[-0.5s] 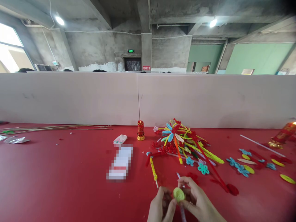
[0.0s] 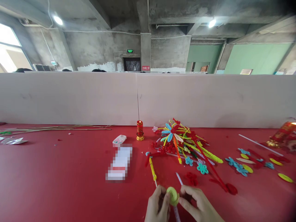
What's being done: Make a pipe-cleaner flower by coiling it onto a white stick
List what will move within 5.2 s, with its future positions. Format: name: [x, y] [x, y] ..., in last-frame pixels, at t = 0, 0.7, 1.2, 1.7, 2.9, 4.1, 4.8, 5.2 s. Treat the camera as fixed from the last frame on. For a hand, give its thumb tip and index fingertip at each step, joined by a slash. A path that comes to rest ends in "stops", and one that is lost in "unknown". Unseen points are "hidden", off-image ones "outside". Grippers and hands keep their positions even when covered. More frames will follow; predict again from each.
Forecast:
yellow-green pipe-cleaner coil on a pale stem: [173, 197] [176, 203] [175, 201] [175, 199] [175, 200] [174, 200] [178, 194] [177, 196]
left hand: [170, 191]/[168, 201] [177, 197]/[171, 207] [176, 195]/[171, 207] [174, 195]/[168, 207] [176, 195]/[170, 208] [173, 191]/[170, 204] [180, 201]/[175, 209] [184, 206]/[176, 217]
right hand: [178, 197]/[181, 202] [178, 198]/[180, 204] [176, 196]/[179, 206] [176, 194]/[181, 204] [176, 196]/[179, 208] [175, 199]/[183, 206] [179, 189]/[183, 201] [178, 190]/[185, 201]

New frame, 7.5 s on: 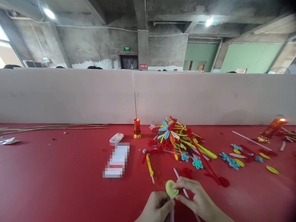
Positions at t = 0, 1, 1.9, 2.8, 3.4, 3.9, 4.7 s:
yellow-green pipe-cleaner coil on a pale stem: [172, 191] [171, 190] [170, 185] [171, 187] [170, 185] [170, 186] [169, 183]
left hand: [178, 198]/[171, 210] [178, 198]/[172, 210] [175, 201]/[170, 209] [173, 206]/[167, 211] [173, 202]/[167, 209] [176, 201]/[170, 211] [176, 201]/[168, 208]
right hand: [175, 196]/[172, 191] [174, 191]/[173, 189] [180, 187]/[175, 182] [185, 193]/[173, 187] [187, 202]/[170, 192] [185, 201]/[171, 191] [182, 190]/[173, 185]

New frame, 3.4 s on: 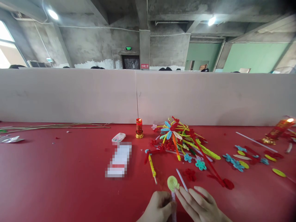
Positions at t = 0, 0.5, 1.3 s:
right hand: [191, 204]/[174, 193] [190, 202]/[174, 192] [186, 191]/[176, 186]

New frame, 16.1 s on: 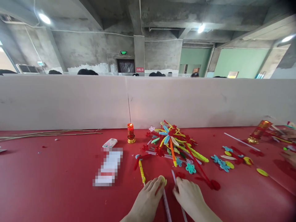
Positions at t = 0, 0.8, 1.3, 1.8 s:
yellow-green pipe-cleaner coil on a pale stem: [162, 182] [162, 182] [158, 194] [160, 198]
left hand: [151, 197]/[167, 181] [150, 198]/[163, 184] [158, 187]/[154, 199] [161, 190]/[157, 202]
right hand: [179, 186]/[177, 188] [165, 179]/[166, 189] [161, 189]/[165, 198] [159, 193]/[166, 202]

